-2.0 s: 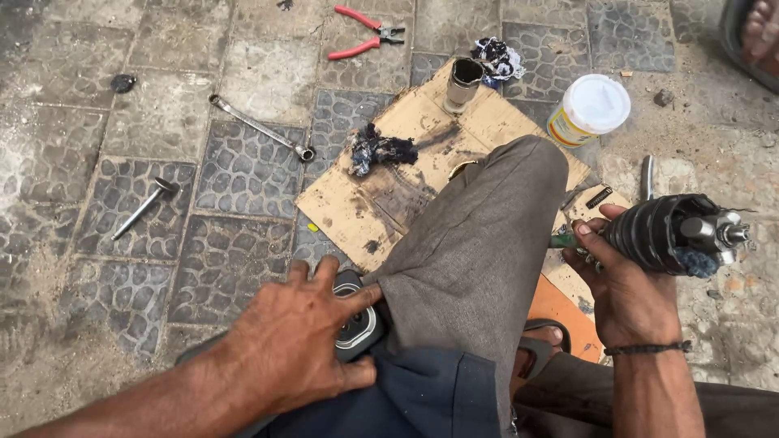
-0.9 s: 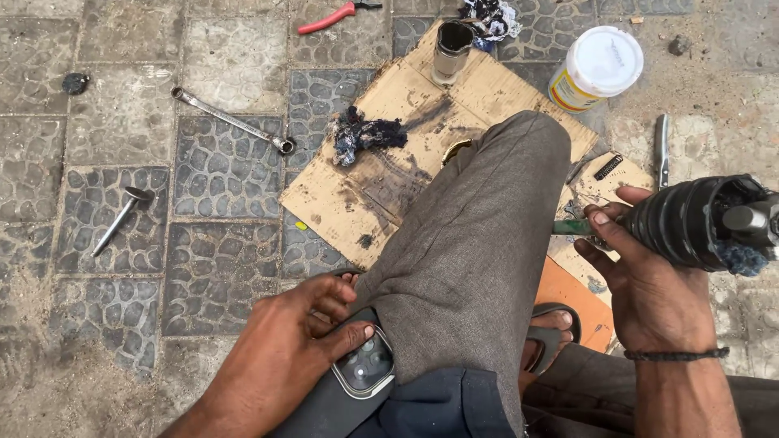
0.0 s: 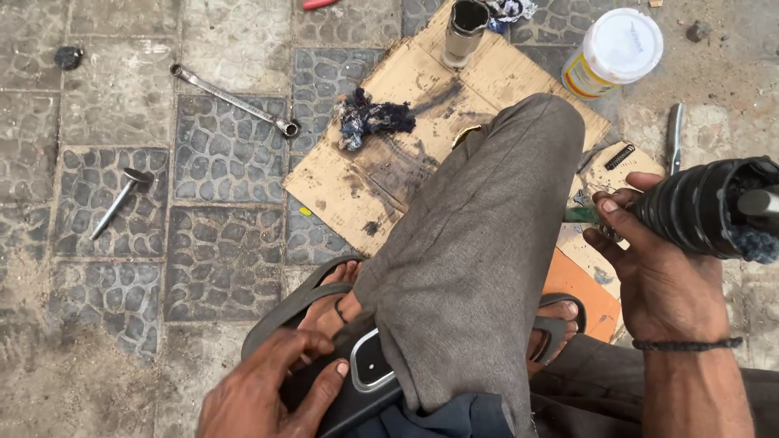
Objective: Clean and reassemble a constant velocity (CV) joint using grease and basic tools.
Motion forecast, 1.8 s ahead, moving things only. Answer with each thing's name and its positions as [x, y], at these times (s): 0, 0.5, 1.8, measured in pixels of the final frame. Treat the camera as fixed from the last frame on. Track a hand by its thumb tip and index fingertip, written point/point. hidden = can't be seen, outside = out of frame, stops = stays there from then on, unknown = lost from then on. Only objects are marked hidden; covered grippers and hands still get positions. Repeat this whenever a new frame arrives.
black smartphone: [341, 386] [337, 380] [391, 390]
CV axle with black rubber boot: [691, 209] [689, 207] [709, 227]
small dark blue rag: [755, 246] [750, 243] [760, 269]
left hand: [344, 378]/[335, 348] [320, 419]/[343, 364] [402, 352]/[417, 331]
right hand: [606, 212]/[632, 183] [605, 212]/[629, 186] [618, 224]/[645, 199]

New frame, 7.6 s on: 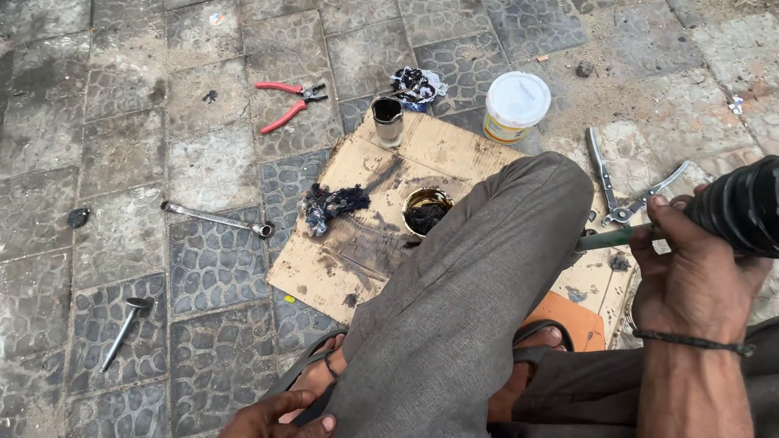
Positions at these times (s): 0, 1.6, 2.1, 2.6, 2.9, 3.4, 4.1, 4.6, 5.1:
CV axle with black rubber boot: [733, 209] [705, 220] [732, 240] [611, 207] [602, 182] [555, 136] [581, 158] [583, 133] [580, 178]
small dark blue rag: hidden [769, 237] outside [623, 227] [606, 204] [568, 153] [584, 182] [609, 138] [579, 170]
right hand: [653, 205]/[695, 200] [634, 213]/[678, 202] [649, 225]/[692, 212] [555, 232]/[571, 212] [535, 246]/[568, 218] [474, 275]/[475, 265] [589, 180]/[598, 183] [625, 135]/[623, 156] [619, 193]/[610, 190]

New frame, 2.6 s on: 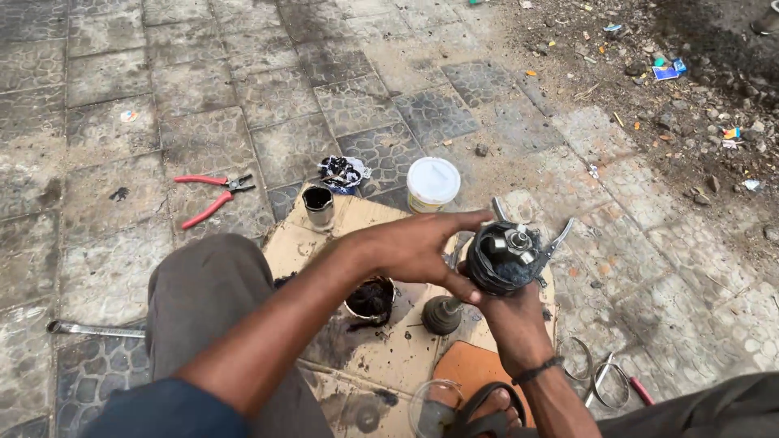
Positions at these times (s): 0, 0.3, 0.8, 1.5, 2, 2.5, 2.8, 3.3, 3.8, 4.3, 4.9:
CV axle with black rubber boot: [499, 260] [488, 239] [446, 209] [469, 223] [466, 203] [472, 241] [472, 244] [476, 230] [483, 250] [488, 258] [489, 235]
small dark blue rag: [511, 275] [495, 257] [459, 223] [475, 241] [486, 206] [469, 232] [468, 259] [474, 248] [495, 266] [499, 279] [530, 249]
left hand: [474, 306]/[493, 213] [476, 280]/[483, 205] [456, 248]/[461, 184] [473, 258]/[486, 201] [490, 237]/[476, 184] [467, 284]/[493, 220] [460, 282]/[485, 222] [477, 273]/[479, 206] [469, 293]/[497, 228] [464, 297]/[494, 242] [485, 282]/[495, 211]
right hand: [463, 286]/[471, 266] [449, 300]/[469, 270] [403, 340]/[402, 329] [479, 241]/[486, 239] [496, 205]/[498, 218] [502, 249]/[495, 246] [534, 278]/[503, 256] [498, 241]/[488, 262] [516, 245]/[512, 230] [522, 285]/[524, 269] [572, 240]/[555, 255]

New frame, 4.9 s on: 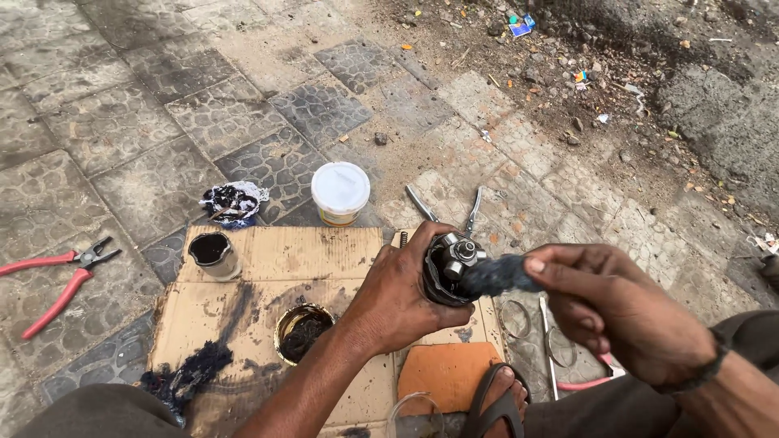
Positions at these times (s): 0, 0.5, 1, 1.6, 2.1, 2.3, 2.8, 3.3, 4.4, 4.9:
CV axle with black rubber boot: [454, 268] [440, 267] [471, 279] [486, 268] [481, 256] [480, 290] [474, 296] [470, 300] [465, 275] [466, 317]
small dark blue rag: [502, 276] [599, 206] [516, 287] [503, 303] [537, 251] [522, 256] [515, 290] [495, 333] [486, 297] [482, 340]
left hand: [464, 321]/[452, 238] [471, 315]/[447, 221] [479, 329]/[474, 254] [497, 315]/[477, 253] [490, 304]/[472, 217] [503, 348]/[486, 240] [481, 345]/[482, 264] [480, 364]/[489, 274] [486, 331]/[461, 242] [473, 388]/[480, 280]
right hand: [543, 262]/[526, 277] [650, 195]/[642, 203] [503, 289]/[501, 267] [513, 279]/[501, 291] [556, 262]/[540, 246] [533, 269]/[526, 248] [510, 323]/[513, 295] [539, 348]/[524, 339] [536, 347]/[492, 283] [547, 376]/[518, 347]

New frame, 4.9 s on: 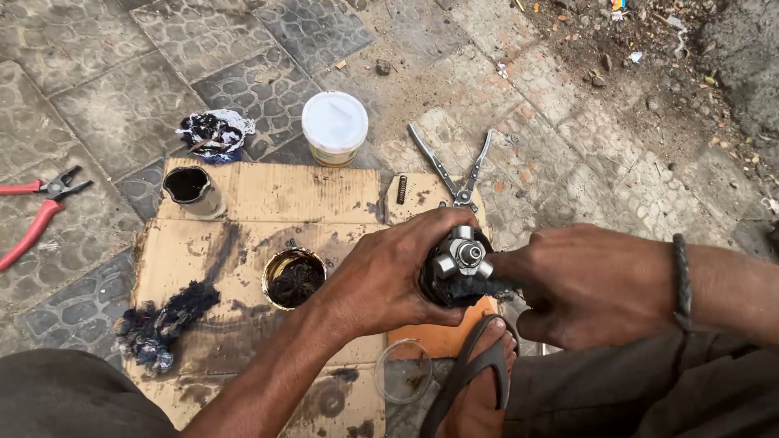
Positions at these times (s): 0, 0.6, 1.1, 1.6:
CV axle with black rubber boot: [456, 266] [447, 228] [480, 310] [451, 207]
small dark blue rag: [472, 290] [464, 264] [518, 321] [455, 228]
left hand: [458, 336]/[474, 229] [476, 285]/[435, 189] [466, 374]/[494, 275] [468, 270]/[436, 170]
right hand: [535, 328]/[509, 298] [486, 300]/[456, 281] [536, 360]/[510, 354] [468, 236]/[475, 267]

